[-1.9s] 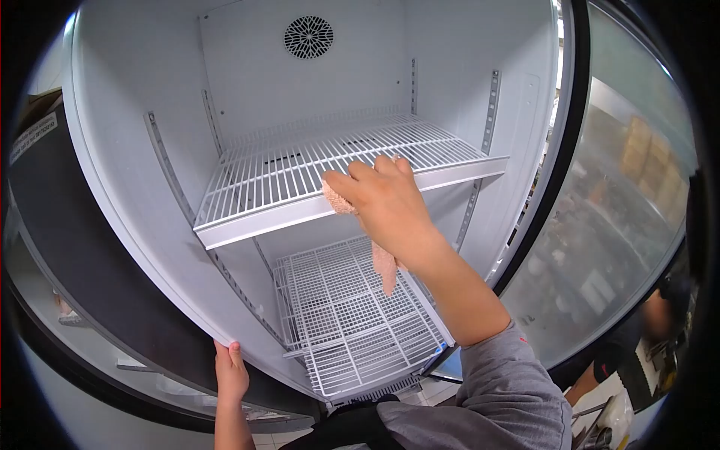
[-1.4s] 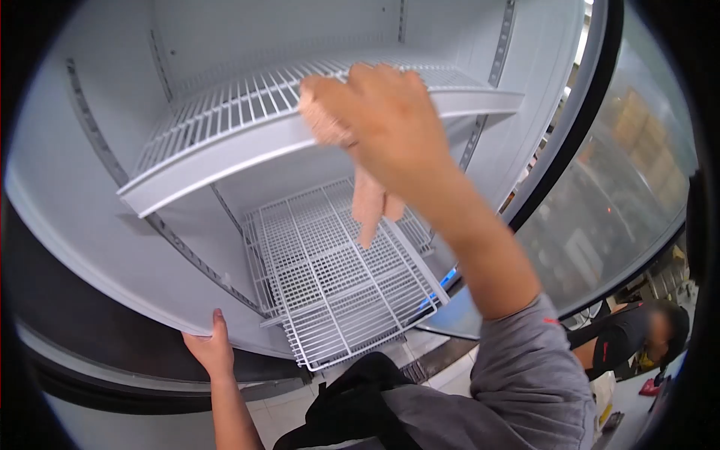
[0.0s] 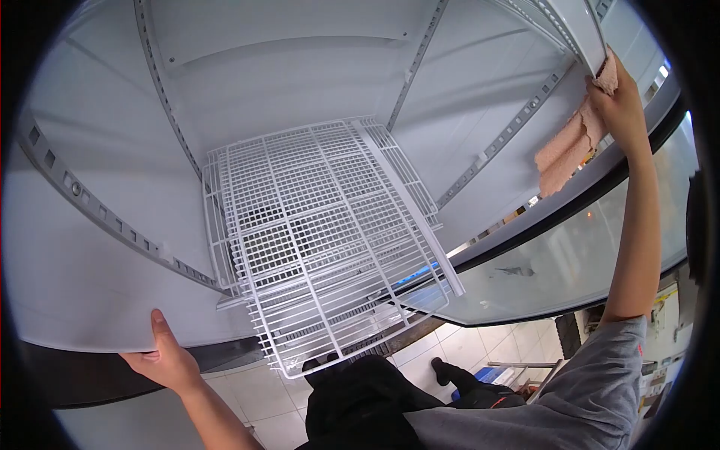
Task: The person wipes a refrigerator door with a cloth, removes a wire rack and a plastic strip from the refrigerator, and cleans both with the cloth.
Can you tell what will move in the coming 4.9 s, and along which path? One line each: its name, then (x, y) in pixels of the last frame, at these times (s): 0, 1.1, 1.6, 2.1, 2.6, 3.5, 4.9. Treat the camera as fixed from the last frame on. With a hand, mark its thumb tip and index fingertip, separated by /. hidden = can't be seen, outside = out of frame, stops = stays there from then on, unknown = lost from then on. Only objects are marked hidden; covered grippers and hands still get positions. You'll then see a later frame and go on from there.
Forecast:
pink cleaning cloth: (576, 135) (573, 133) (572, 142) (563, 135) (562, 138) (577, 141) (565, 135)
left hand: (149, 308)/(124, 304) (151, 309)/(123, 307) (157, 309)/(134, 308) (159, 312)/(128, 310) (158, 312)/(133, 314) (154, 313)/(125, 310) (169, 316)/(134, 315)
right hand: (590, 79)/(590, 45) (590, 81)/(590, 43) (595, 78)/(594, 42) (587, 81)/(584, 59) (596, 81)/(595, 44) (588, 77)/(586, 41) (589, 76)/(602, 52)

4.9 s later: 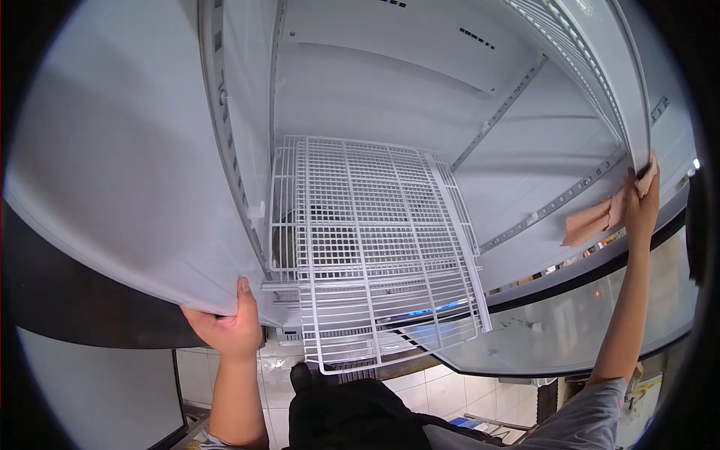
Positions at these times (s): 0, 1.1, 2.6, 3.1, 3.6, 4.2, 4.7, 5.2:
pink cleaning cloth: (605, 211) (603, 217) (596, 281) (606, 287) (683, 243) hidden hidden hidden
left hand: (238, 280)/(196, 268) (234, 280)/(195, 269) (235, 281)/(196, 269) (237, 265)/(205, 254) (228, 266)/(196, 249) (231, 268)/(196, 249) (247, 326)/(176, 284) (625, 371)/(641, 319)
right hand: (634, 169)/(648, 151) (634, 177)/(651, 151) (628, 308)/(622, 286) (575, 276)/(596, 271) (672, 232)/(688, 228) unknown

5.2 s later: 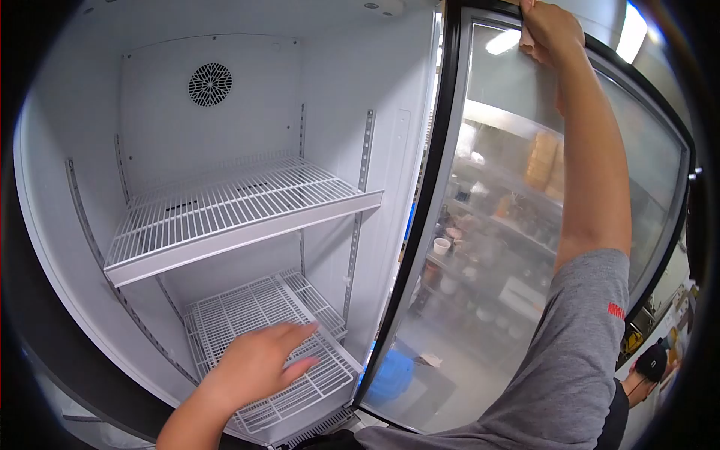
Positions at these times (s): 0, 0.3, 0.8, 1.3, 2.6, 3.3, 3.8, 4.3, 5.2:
pink cleaning cloth: (529, 43) (533, 42) (544, 39) (509, 60) (521, 51) hidden hidden (614, 61) hidden
black-framed glass refrigerator door: (526, 231) (532, 237) (538, 245) (540, 251) (554, 248) (552, 250) (552, 246) (553, 250) (558, 252)
left hand: (316, 361)/(313, 327) (403, 226)/(401, 186) (421, 188)/(417, 190) (427, 194)/(430, 201) (425, 196)/(427, 196) stops
right hand: outside/(541, 25) outside/(542, 10) outside/(536, 8) (495, 19)/(506, 7) (515, 48)/(523, 33) unknown

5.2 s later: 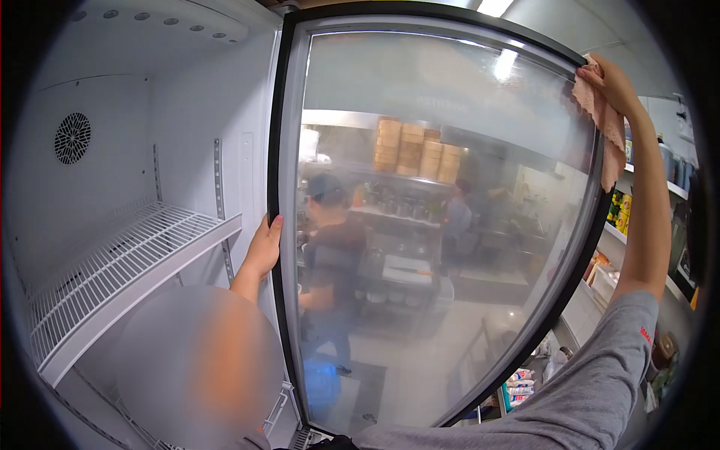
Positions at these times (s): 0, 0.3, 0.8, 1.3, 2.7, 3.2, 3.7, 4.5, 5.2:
pink cleaning cloth: (600, 112) (484, 51) (315, 150) (322, 204) (384, 282) (562, 153) (577, 179) (494, 78) (517, 75)
black-framed glass refrigerator door: (422, 219) (417, 221) (400, 224) (392, 227) (408, 230) (407, 227) (413, 224) (426, 230) (415, 223)
right hand: (576, 64)/(585, 61) (464, 19)/(481, 20) (284, 98)/(294, 64) (302, 164)/(290, 135) (408, 253)/(400, 221) (554, 135)/(567, 126) (583, 151)/(583, 149) (493, 99)/(491, 74) (505, 50)/(510, 33)

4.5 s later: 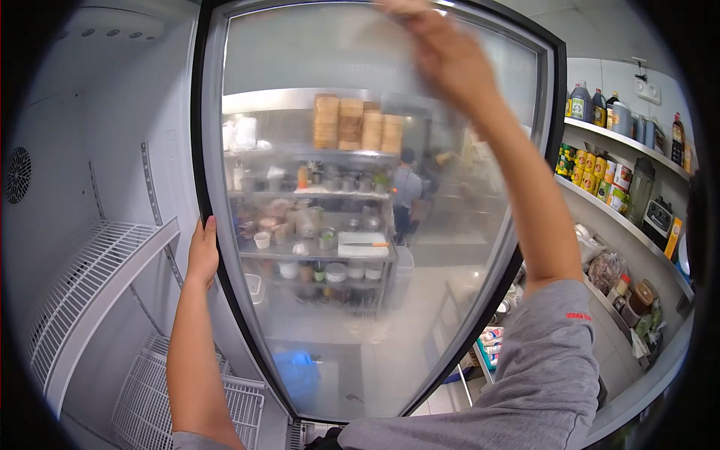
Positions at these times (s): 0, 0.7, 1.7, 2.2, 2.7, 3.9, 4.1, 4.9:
pink cleaning cloth: (422, 34) (449, 29) (543, 72) (549, 67) (345, 26) (491, 103) (499, 111) (426, 245)
black-framed glass refrigerator door: (362, 202) (348, 197) (367, 199) (365, 200) (372, 199) (357, 198) (351, 199) (360, 207)
right hand: (422, 55)/(419, 30) (435, 4)/outside (540, 40)/(537, 34) (552, 45)/(549, 32) outside (503, 69)/(524, 61) (506, 78)/(499, 79) (439, 235)/(448, 205)

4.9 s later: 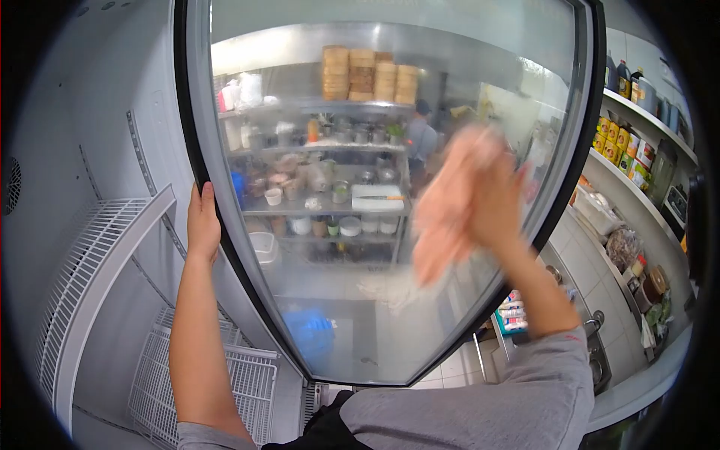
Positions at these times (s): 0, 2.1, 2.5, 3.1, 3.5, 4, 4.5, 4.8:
pink cleaning cloth: (452, 202) (569, 63) (481, 283) (576, 64) (299, 10) (203, 79) outside (552, 98)
black-framed glass refrigerator door: (377, 157) (401, 152) (387, 151) (358, 162) (332, 169) (312, 178) (306, 169) (335, 159)
right hand: (467, 191)/(478, 158) (556, 14)/(556, 14) (499, 257)/(498, 254) (573, 29)/(577, 36) (245, 31)/outside (160, 86)/(150, 44) outside (529, 52)/(524, 51)

